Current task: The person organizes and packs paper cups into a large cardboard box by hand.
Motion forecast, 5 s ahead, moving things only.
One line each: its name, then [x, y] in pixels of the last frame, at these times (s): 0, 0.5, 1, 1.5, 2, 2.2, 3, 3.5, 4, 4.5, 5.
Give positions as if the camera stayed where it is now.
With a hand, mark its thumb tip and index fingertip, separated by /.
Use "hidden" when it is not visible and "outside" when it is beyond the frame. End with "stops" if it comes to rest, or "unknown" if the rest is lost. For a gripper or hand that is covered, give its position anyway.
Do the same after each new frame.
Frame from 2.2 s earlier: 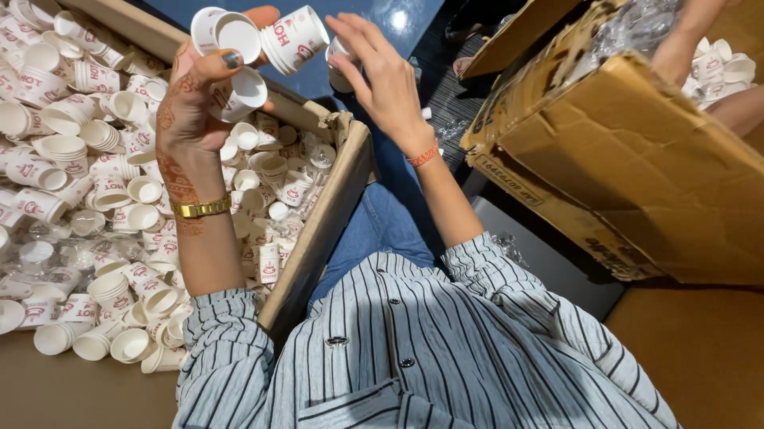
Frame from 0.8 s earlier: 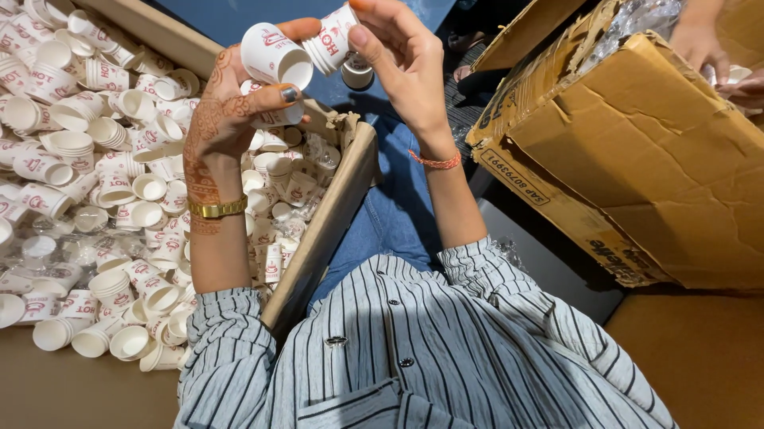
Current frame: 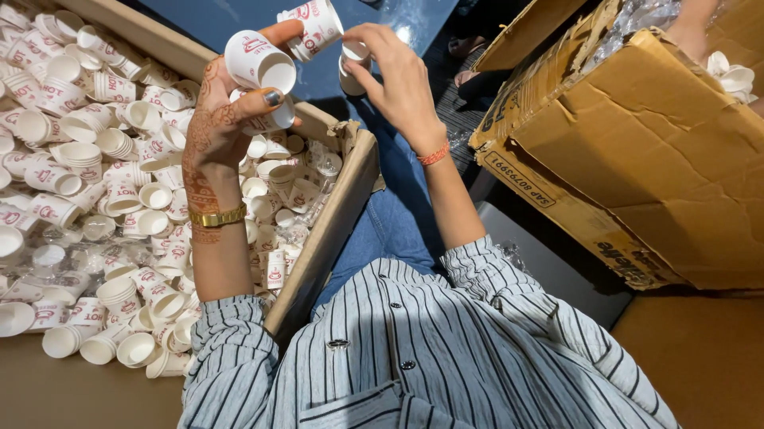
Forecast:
short stack of HOT paper cups: [312, 26] [346, 56] [321, 29] [340, 48] [362, 47] [354, 52] hidden hidden hidden hidden hidden
white printed paper cups: [259, 64] [291, 83] [262, 63] [295, 76] [278, 56] [286, 57] [361, 51] [359, 38] [359, 38] hidden hidden
nested white paper cups: [267, 113] [286, 127] [271, 115] [288, 121] [286, 111] [293, 112] [337, 111] [368, 118] [366, 108] [333, 49] hidden
left hand: [273, 99]/[291, 30] [294, 121]/[325, 56] [267, 96]/[298, 36] [301, 111]/[328, 53] [291, 67]/[303, 32] [301, 67]/[305, 36] [253, 36]/[296, 31] [376, 101]/[368, 85] [384, 127]/[340, 50] [186, 101]/[162, 85] [240, 144]/[223, 117]
right hand: [347, 64]/[349, 33] [363, 54]/[367, 21] [368, 37]/[376, 15] [356, 55]/[362, 13] [364, 51]/[366, 24] [348, 70]/[354, 29] [349, 68]/[359, 26] [375, 118]/[367, 68] [368, 113]/[379, 70] [330, 57]/[342, 28] [351, 86]/[357, 54]

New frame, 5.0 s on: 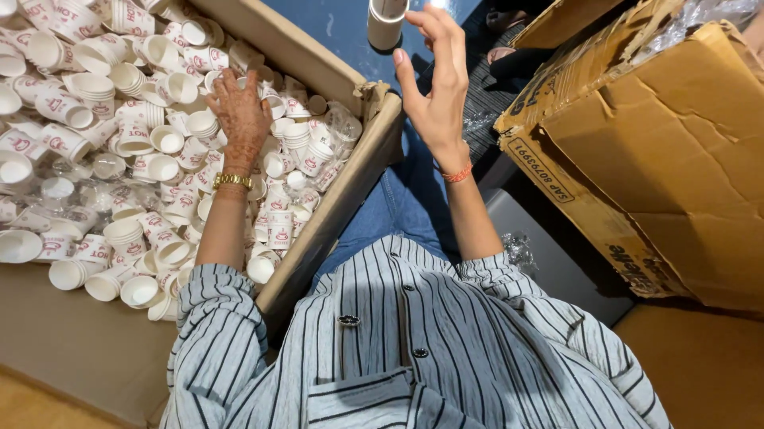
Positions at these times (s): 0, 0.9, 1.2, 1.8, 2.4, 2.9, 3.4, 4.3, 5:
white paper cup with red print: hidden [374, 78] outside outside outside outside outside hidden hidden
small stack of printed paper cups: hidden [314, 87] [328, 77] [375, 53] [363, 51] [363, 41] [410, 69] [484, 70] outside
left hand: [267, 101]/[252, 70] [349, 73]/[348, 66] [297, 33]/[325, 48] [344, 47]/[351, 29] [347, 59]/[335, 50] [346, 50]/[340, 29] [409, 91]/[389, 36] [422, 2]/outside [414, 10]/outside
right hand: [400, 52]/[414, 17] [367, 95]/[394, 47] [423, 1]/outside [380, 59]/[388, 16] [441, 49]/[433, 27] [376, 91]/[414, 39] [385, 109]/[424, 45] [451, 82]/[477, 55] outside

